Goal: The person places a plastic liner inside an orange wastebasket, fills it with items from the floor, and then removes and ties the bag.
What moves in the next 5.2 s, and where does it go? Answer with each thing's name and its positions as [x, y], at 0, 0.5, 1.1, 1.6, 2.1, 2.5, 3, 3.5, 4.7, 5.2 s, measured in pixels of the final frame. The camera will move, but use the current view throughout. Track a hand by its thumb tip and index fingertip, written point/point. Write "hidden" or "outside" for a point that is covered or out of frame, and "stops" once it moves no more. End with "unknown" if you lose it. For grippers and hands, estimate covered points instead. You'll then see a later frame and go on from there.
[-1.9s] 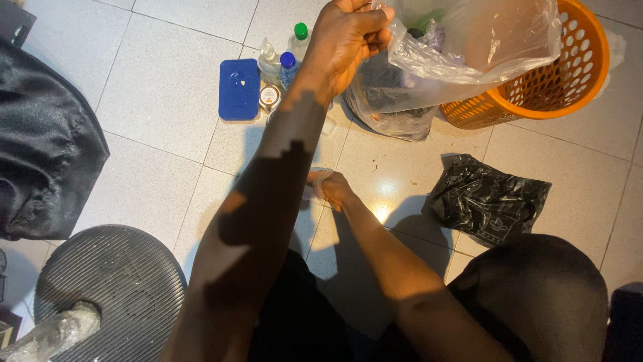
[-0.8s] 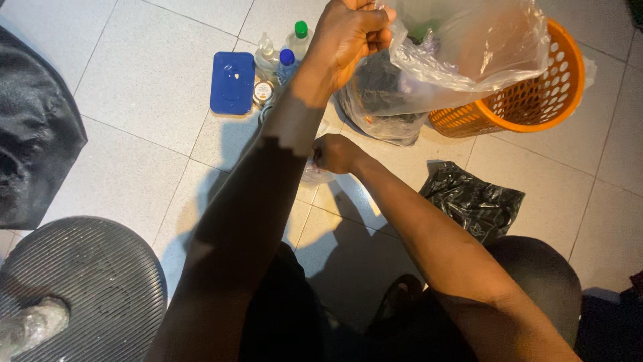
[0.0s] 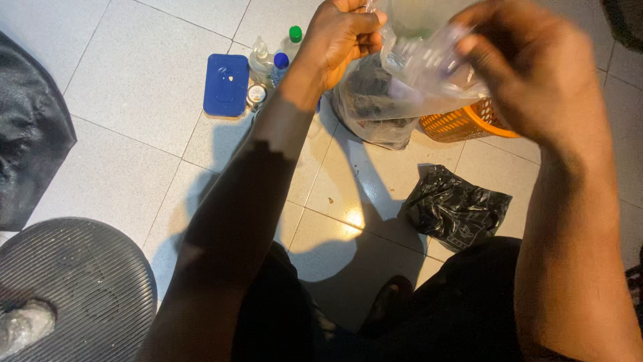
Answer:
large clear plastic liner bag: [402, 75] [422, 78] [428, 69] [438, 76] [438, 71] [439, 71] [439, 68] [439, 70] [436, 76] [434, 77]
left hand: [384, 15]/[378, 16] [388, 18]/[382, 23] [383, 15]/[375, 18] [386, 15]/[382, 20] [393, 20]/[395, 15] [395, 19]/[395, 15] [398, 14]/[396, 9] [398, 11]/[392, 12] [377, 8]/[375, 16] [383, 8]/[383, 24]
right hand: [462, 46]/[461, 34] [321, 183]/[317, 176] [290, 159]/[286, 155] [301, 174]/[295, 163] [299, 171]/[295, 168] [296, 178]/[292, 177] [283, 178]/[281, 173] [280, 161]/[280, 152] [328, 166]/[324, 161] [302, 170]/[296, 168]

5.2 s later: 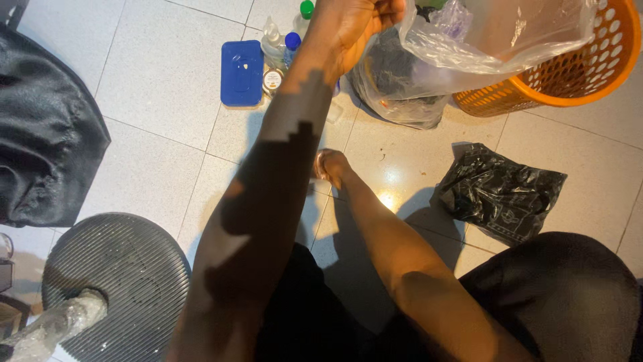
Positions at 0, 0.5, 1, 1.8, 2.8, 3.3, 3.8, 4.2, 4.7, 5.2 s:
large clear plastic liner bag: [457, 52] [460, 54] [463, 56] [472, 55] [468, 50] [459, 47] [453, 47] [448, 46] stops
crumpled clear and purple wrapper: [318, 166] [324, 159] [327, 148] [334, 141] [318, 178] [317, 181] stops
right hand: [318, 159]/[312, 157] [326, 140]/[311, 145] [332, 153]/[326, 145] [343, 131]/[335, 126] [318, 179]/[308, 176] [310, 189]/[298, 180] [307, 194]/[303, 177] [305, 187]/[307, 185] [311, 187]/[313, 186] [311, 189]/[314, 183]

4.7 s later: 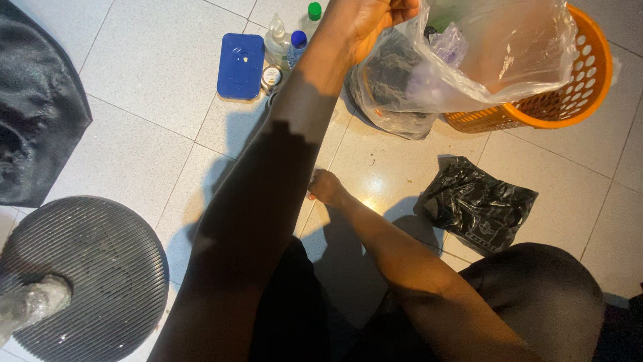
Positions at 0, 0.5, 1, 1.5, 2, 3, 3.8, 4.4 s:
large clear plastic liner bag: [460, 60] [458, 61] [457, 61] [427, 70] [456, 69] [481, 41] [472, 78] [472, 82]
clear wrapper with purple print: hidden hidden hidden hidden hidden [357, 94] outside outside
small flat clear plastic pouch: hidden hidden hidden hidden hidden [356, 99] outside outside
left hand: outside/[408, 1] outside/[408, 4] outside outside/[409, 1] [405, 1]/[405, 19] outside outside outside

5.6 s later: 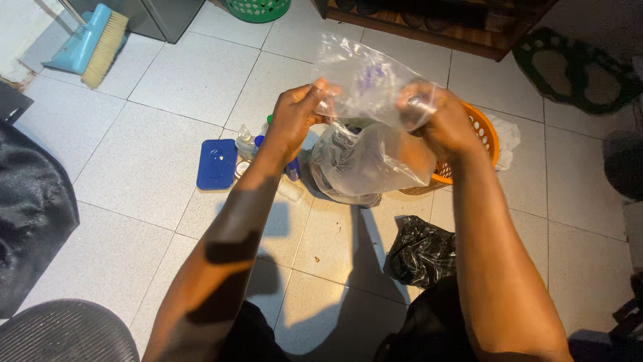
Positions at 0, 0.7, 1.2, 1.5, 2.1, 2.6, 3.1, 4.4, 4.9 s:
large clear plastic liner bag: [367, 159] [365, 150] [363, 151] [360, 157] [361, 144] [362, 149] [364, 146] [345, 139] [340, 127]
clear wrapper with purple print: [374, 80] [402, 98] hidden hidden hidden hidden hidden hidden hidden
small flat clear plastic pouch: [370, 82] [350, 50] [348, 61] [302, 71] [233, 261] [228, 265] [240, 269] [276, 203] hidden
left hand: [320, 80]/[338, 92] [297, 69]/[323, 77] [293, 72]/[316, 78] [260, 78]/[276, 85] [212, 257]/[202, 249] [277, 258]/[260, 234] [248, 249]/[226, 233] [256, 204]/[256, 204] outside
right hand: [401, 103]/[403, 104] [417, 124]/[419, 119] [404, 135]/[414, 110] [424, 119]/[421, 114] [413, 113]/[410, 114] [409, 119]/[408, 121] [407, 117]/[408, 121] [395, 113]/[394, 111] [395, 111]/[391, 106]

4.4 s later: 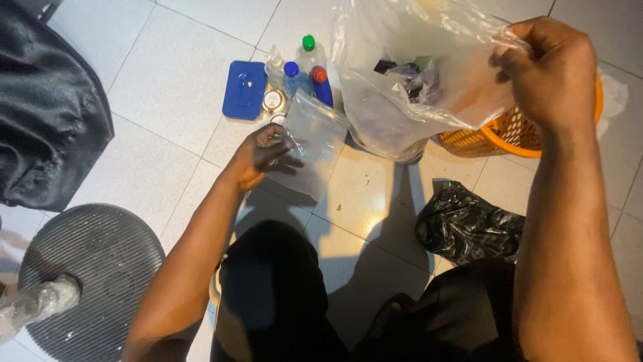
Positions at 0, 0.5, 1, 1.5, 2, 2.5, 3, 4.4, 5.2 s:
large clear plastic liner bag: [412, 80] [409, 63] [411, 63] [418, 69] [424, 56] [406, 115] [407, 131] [396, 122] [384, 130]
left hand: [288, 146]/[288, 143] [212, 280]/[205, 275] [363, 37]/outside [410, 10]/outside [388, 98]/[389, 81] [391, 133]/[387, 133] [421, 175]/[411, 148] [394, 179]/[388, 174] [404, 155]/[402, 173]
right hand: [499, 49]/[497, 46] [500, 47]/[496, 36] [483, 47]/[493, 37] [491, 18]/outside [453, 29]/[458, 12] [504, 86]/[479, 118] [404, 178]/[416, 182] [393, 141]/[384, 153] [379, 180]/[399, 156]

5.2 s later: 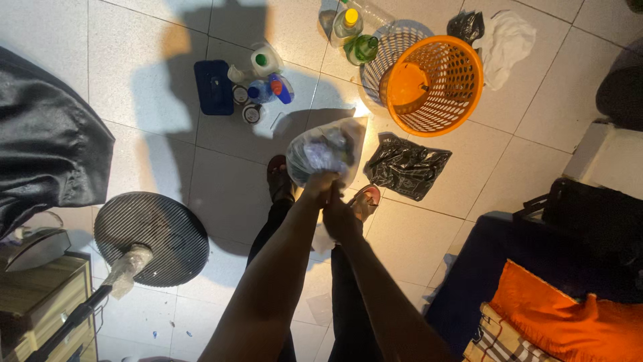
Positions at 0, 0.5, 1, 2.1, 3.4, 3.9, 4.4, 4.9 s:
large clear plastic liner bag: [323, 153] [347, 160] [340, 260] [415, 361] [394, 349] [384, 358] [369, 306] [374, 300]
left hand: [342, 170]/[344, 172] [350, 187]/[340, 171] [373, 259]/[380, 239] outside/[418, 361] outside outside/[418, 355] [376, 260]/[362, 225] [376, 244]/[353, 224]
right hand: [324, 208]/[335, 186] [359, 198]/[356, 188] [325, 292]/[296, 216] [488, 313]/[459, 266] [456, 284]/[465, 252] [449, 327]/[434, 302] [419, 316]/[402, 298] [428, 305]/[424, 297]

